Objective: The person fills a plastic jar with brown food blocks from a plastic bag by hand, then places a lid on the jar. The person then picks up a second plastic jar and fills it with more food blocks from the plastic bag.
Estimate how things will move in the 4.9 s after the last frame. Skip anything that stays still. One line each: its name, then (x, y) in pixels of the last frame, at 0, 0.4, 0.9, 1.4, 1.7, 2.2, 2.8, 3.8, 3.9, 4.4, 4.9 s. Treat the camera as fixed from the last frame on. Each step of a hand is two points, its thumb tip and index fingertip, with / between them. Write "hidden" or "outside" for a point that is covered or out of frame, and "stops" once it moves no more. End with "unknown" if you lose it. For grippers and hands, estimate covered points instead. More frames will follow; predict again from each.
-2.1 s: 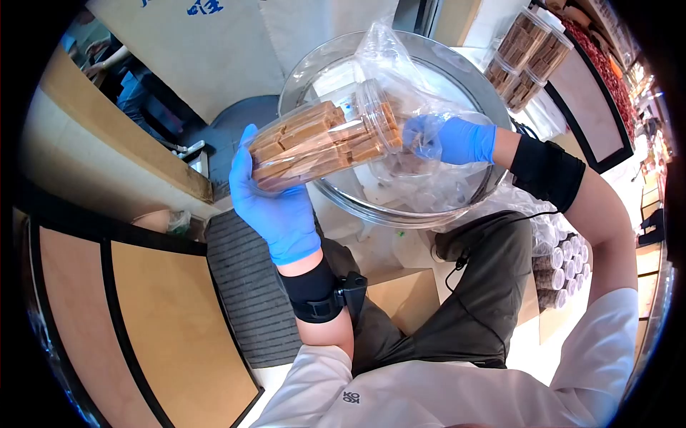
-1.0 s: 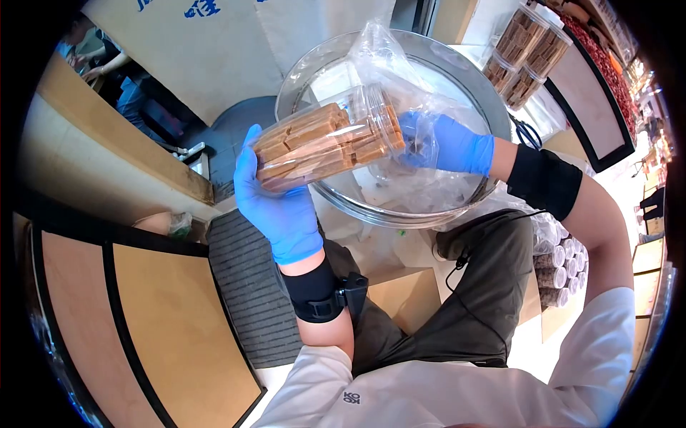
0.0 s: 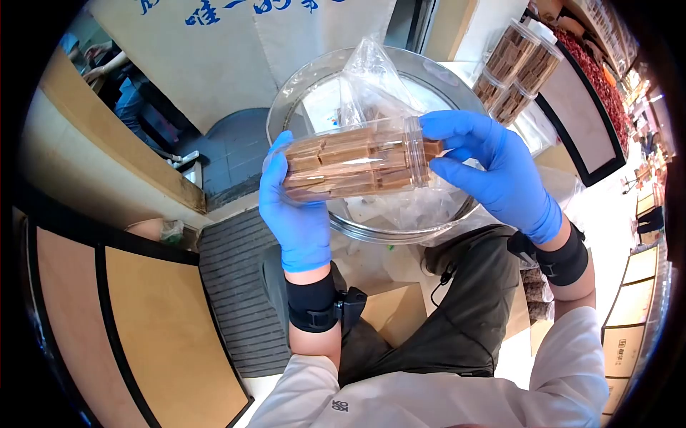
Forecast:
clear plastic jar of brown blocks: (354, 160) (353, 161) (350, 158) (359, 161) (359, 162) (350, 159) (342, 157) (328, 163) (329, 161) (356, 166) (362, 169)
clear plastic bag: (391, 112) (391, 112) (391, 112) (391, 112) (391, 112) (413, 127) (417, 130) (393, 122) stops
bunch of brown food blocks: (423, 149) (405, 140) hidden hidden hidden hidden hidden hidden hidden hidden hidden
bunch of brown food blocks: hidden hidden hidden hidden hidden hidden hidden (430, 172) (453, 159) (462, 154) (451, 163)
left hand: (270, 157)/(286, 131) (270, 157)/(286, 133) (269, 156)/(289, 133) (277, 152)/(299, 135) (277, 153)/(305, 131) (260, 160)/(277, 136) (258, 169)/(260, 132) (246, 165)/(259, 135) (248, 167)/(260, 135) (279, 162)/(286, 128) (284, 160)/(291, 127)
right hand: (439, 162)/(430, 128) (435, 159)/(426, 124) (439, 165)/(430, 130) (430, 133)/(412, 126) (434, 133)/(413, 123) (442, 178)/(440, 176) (398, 192)/(387, 171) (428, 179)/(418, 167) (449, 174)/(439, 156) (443, 166)/(440, 139) (429, 173)/(428, 145)

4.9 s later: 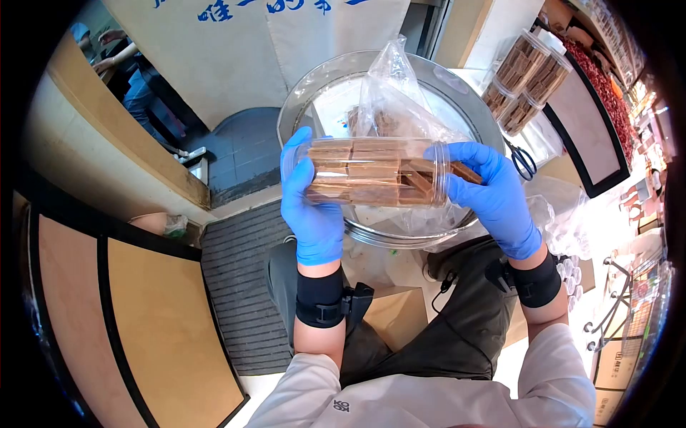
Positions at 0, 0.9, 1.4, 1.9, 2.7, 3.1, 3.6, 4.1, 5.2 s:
clear plastic jar of brown blocks: (373, 172) (375, 175) (375, 176) (366, 163) (376, 153) (373, 157) (350, 154) (329, 150) (334, 150)
clear plastic bag: (405, 128) (405, 128) (405, 128) (405, 128) (405, 128) (405, 128) (405, 128) (421, 154) (428, 155)
bunch of brown food blocks: (461, 170) (454, 176) (428, 176) (416, 166) hidden hidden hidden hidden hidden
left hand: (297, 160)/(303, 128) (315, 156)/(314, 128) (306, 157)/(309, 129) (288, 153)/(299, 128) (298, 152)/(326, 131) (298, 151)/(326, 131) (268, 156)/(291, 133) (245, 160)/(264, 137) (259, 155)/(279, 133)
right hand: (439, 179)/(438, 152) (436, 183)/(432, 164) (444, 177)/(434, 162) (449, 160)/(444, 142) (427, 223)/(447, 144) (431, 233)/(453, 143) (463, 198)/(463, 167) (446, 195)/(443, 185) (464, 210)/(457, 197)

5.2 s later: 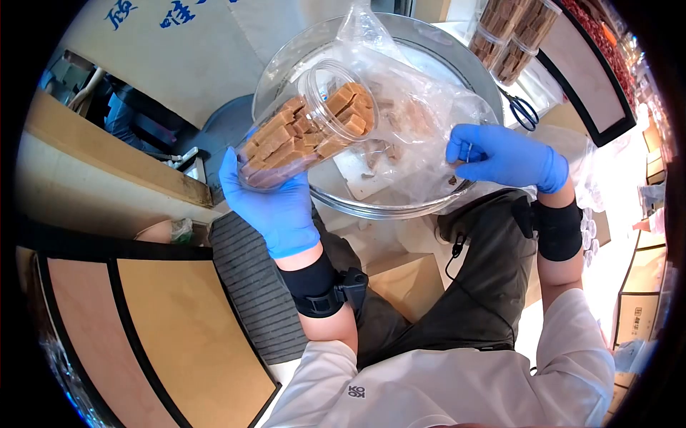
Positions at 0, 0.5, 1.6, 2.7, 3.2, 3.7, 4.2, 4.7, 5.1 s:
clear plastic jar of brown blocks: (308, 127) (309, 127) (312, 128) (360, 142) (362, 138) (342, 131) (345, 127) (390, 135) (382, 131)
clear plastic bag: (402, 116) (399, 115) (388, 89) stops
bunch of brown food blocks: hidden hidden hidden (446, 141) (411, 135) hidden hidden hidden hidden
left hand: (228, 149)/(248, 122) (226, 151)/(247, 123) (231, 150)/(251, 125) (273, 135)/(288, 113) (277, 135)/(290, 113) (262, 137)/(286, 114) (262, 136)/(291, 108) (310, 121)/(340, 100) (304, 122)/(330, 101)
right hand: (462, 171)/(453, 157) (433, 126)/(420, 114) (395, 152)/(400, 137) (462, 153)/(457, 124) (449, 143)/(447, 121) (452, 167)/(431, 117) (449, 175)/(455, 112) (422, 187)/(441, 125) (438, 174)/(441, 108)

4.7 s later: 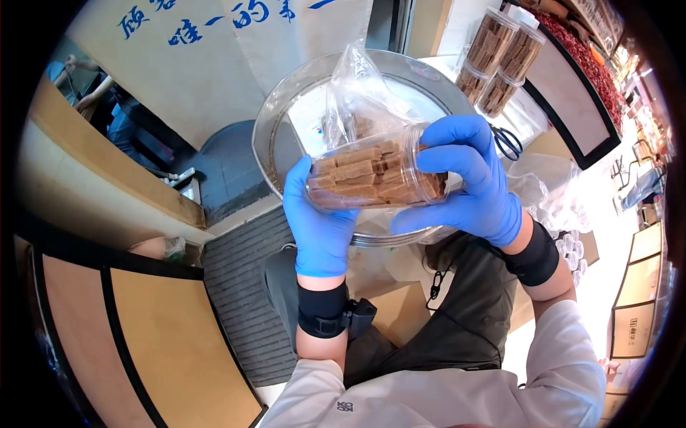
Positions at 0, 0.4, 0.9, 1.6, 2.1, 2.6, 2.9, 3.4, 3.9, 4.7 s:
clear plastic jar of brown blocks: (375, 170) (369, 166) (363, 171) (350, 185) (351, 188) (368, 199) (373, 198) (363, 190) (372, 185) (349, 188)
left hand: (305, 156)/(332, 137) (299, 156)/(323, 137) (288, 160)/(310, 144) (278, 167)/(298, 140) (281, 166)/(301, 142) (295, 167)/(315, 144) (292, 166)/(304, 142) (277, 164)/(297, 142) (298, 164)/(312, 145) (266, 183)/(275, 140)
right hand: (401, 217)/(416, 163) (415, 206)/(416, 149) (423, 212)/(426, 148) (420, 239)/(427, 183) (423, 265)/(410, 187) (433, 263)/(420, 207) (427, 258)/(418, 206) (446, 212)/(438, 189) (446, 192)/(438, 178) (456, 226)/(411, 194)

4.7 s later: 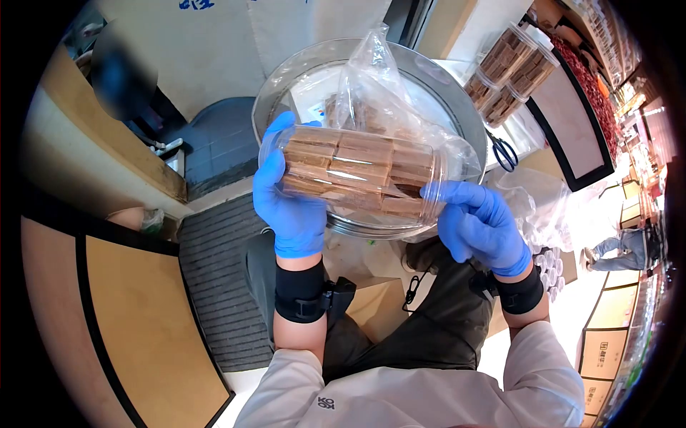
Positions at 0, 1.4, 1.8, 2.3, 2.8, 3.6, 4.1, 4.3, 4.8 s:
clear plastic jar of brown blocks: (359, 171) (360, 159) (365, 149) (316, 121) (316, 117) (318, 123) stops
clear plastic bag: (386, 118) (386, 118) (386, 118) (398, 140) (391, 146) stops
left hand: (272, 154)/(286, 111) (237, 188)/(275, 109) (308, 165)/(308, 117) (233, 152)/(262, 116) (236, 153)/(261, 118) (238, 149)/(265, 115) (244, 149)/(266, 114) stops
right hand: (471, 222)/(425, 186) (435, 208)/(436, 174) (439, 184)/(437, 148) (456, 181)/(453, 173) (359, 155)/(357, 147) (367, 145)/(368, 134) (371, 178)/(364, 170) (365, 175)/(357, 164) (375, 176)/(366, 167)

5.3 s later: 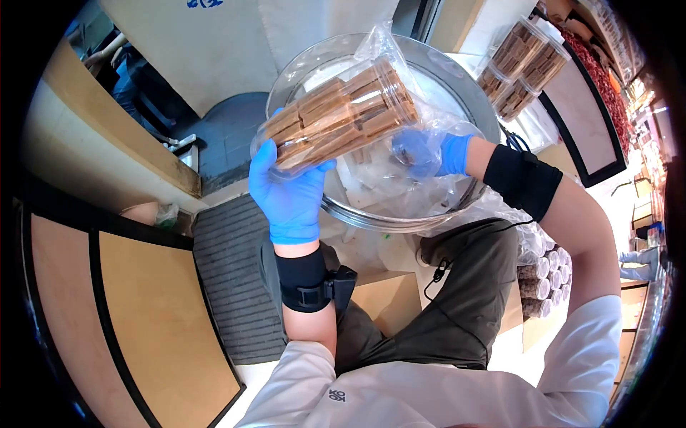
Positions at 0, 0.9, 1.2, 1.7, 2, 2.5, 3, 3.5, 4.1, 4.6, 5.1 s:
clear plastic jar of brown blocks: (339, 119) (348, 121) (371, 133) (371, 135) (371, 136) (371, 133) (373, 130) (382, 130) (348, 118) stops
brown food block: hidden (468, 100) (457, 130) (451, 132) (450, 136) (446, 135) (425, 133) hidden hidden hidden hidden
brown food block: hidden (497, 137) (485, 162) (494, 161) (491, 169) (495, 149) (499, 130) hidden hidden hidden hidden
right hand: (401, 162)/(403, 156) (488, 120)/(482, 108) (475, 147)/(466, 126) (483, 139)/(471, 124) (484, 148)/(476, 131) (492, 158)/(490, 149) (504, 106)/(499, 89) (512, 111)/(501, 91) (458, 158)/(453, 155) (417, 170)/(395, 157) (413, 164)/(402, 152)

